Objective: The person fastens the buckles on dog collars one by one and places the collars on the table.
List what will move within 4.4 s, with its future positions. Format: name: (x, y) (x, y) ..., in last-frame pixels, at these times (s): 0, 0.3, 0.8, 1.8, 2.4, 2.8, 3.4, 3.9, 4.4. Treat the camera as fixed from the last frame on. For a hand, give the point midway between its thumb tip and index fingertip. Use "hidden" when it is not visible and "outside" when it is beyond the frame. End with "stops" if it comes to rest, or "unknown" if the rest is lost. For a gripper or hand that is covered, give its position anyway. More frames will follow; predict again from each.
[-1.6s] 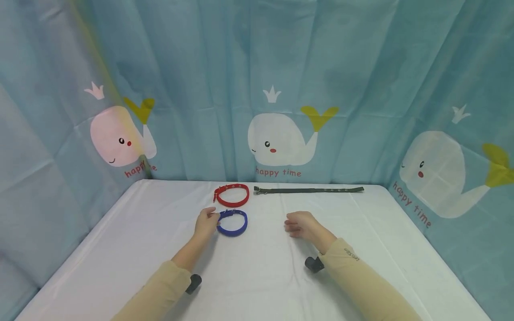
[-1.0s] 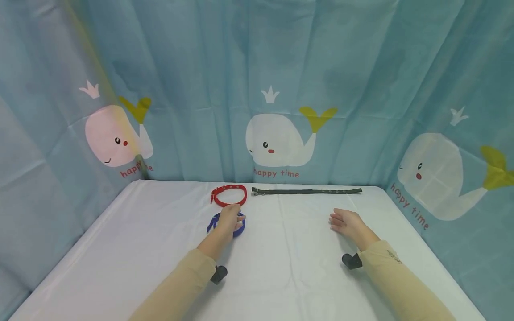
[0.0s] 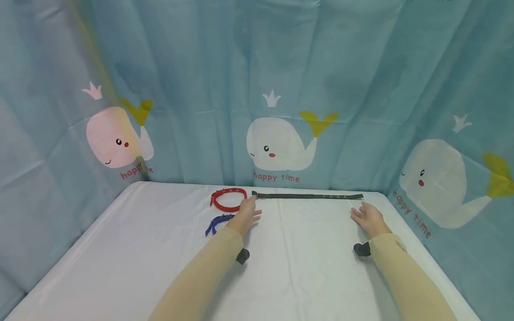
dark green dog collar: (308, 196) (308, 196) (307, 197) (307, 197) (307, 203) (303, 210) (297, 228) (294, 228) (291, 231)
left hand: (245, 201) (248, 198) (251, 199) (254, 195) (260, 194) (255, 195) (246, 197) (240, 202) (240, 204)
right hand: (363, 205) (362, 203) (363, 197) (357, 189) (347, 181) (346, 186) (340, 191) (335, 193) (326, 194)

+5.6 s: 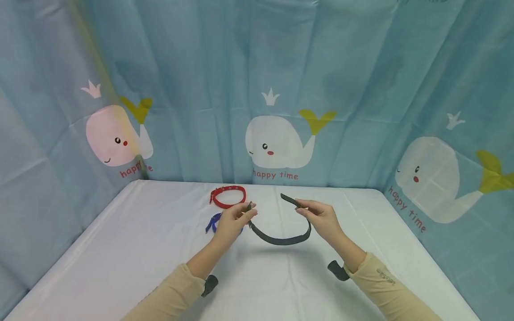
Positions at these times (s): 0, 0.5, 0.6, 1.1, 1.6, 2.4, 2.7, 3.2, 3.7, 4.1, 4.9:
dark green dog collar: (283, 242) (280, 242) (280, 244) (280, 245) (280, 244) (275, 243) (276, 246) (276, 247) (275, 248) (275, 249) (272, 255)
left hand: (251, 210) (256, 214) (257, 215) (260, 216) (264, 219) (254, 211) (256, 212) (262, 216) (262, 217) (263, 219) (272, 230)
right hand: (292, 207) (281, 216) (279, 218) (275, 220) (275, 219) (282, 223) (281, 224) (274, 225) (272, 225) (273, 225) (260, 220)

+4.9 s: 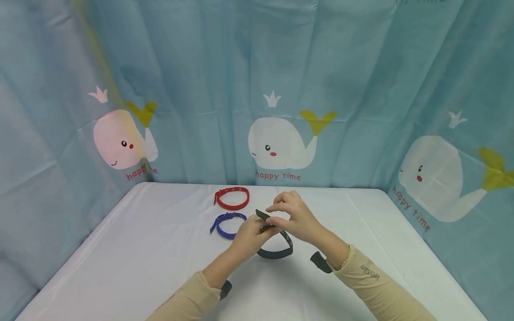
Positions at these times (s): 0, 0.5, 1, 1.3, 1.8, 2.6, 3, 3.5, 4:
dark green dog collar: (275, 254) (273, 257) (273, 261) (262, 249) (254, 250) (254, 244) (254, 243) (255, 231) (251, 253)
left hand: (275, 229) (276, 232) (273, 234) (266, 230) (260, 223) (262, 229) (262, 230) (260, 229) (264, 227)
right hand: (263, 219) (261, 217) (269, 206) (277, 203) (283, 212) (277, 233) (272, 232) (269, 229) (268, 225)

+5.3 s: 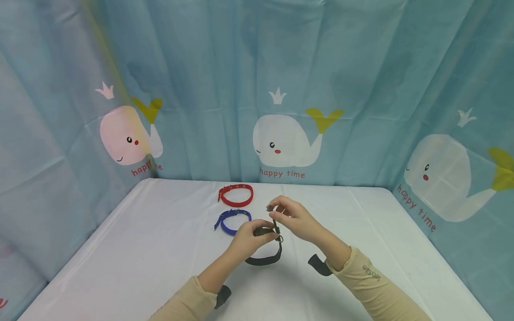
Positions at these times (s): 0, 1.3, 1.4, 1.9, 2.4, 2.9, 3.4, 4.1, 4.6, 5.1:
left hand: (272, 233) (269, 231) (269, 231) (267, 228) (264, 228) (261, 226) stops
right hand: (265, 214) (272, 209) (271, 211) (269, 214) (266, 220) (265, 225) (271, 219) (274, 221) (275, 222) (269, 224)

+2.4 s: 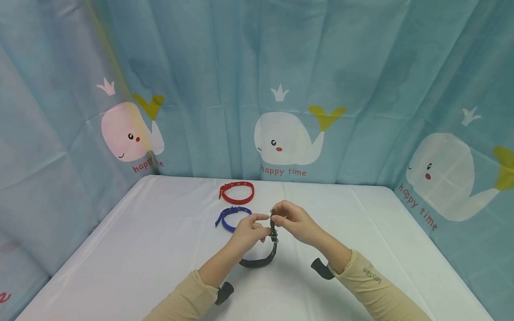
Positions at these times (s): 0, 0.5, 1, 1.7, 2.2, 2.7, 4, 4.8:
dark green dog collar: (253, 263) (254, 264) (259, 251) (257, 252) (256, 253) (254, 254) (246, 260) (243, 267)
left hand: (265, 226) (262, 224) (263, 226) (262, 223) (262, 223) (260, 224) (233, 219) (219, 235)
right hand: (267, 218) (266, 223) (272, 217) (275, 219) (276, 220) (270, 222) (256, 242) (258, 240)

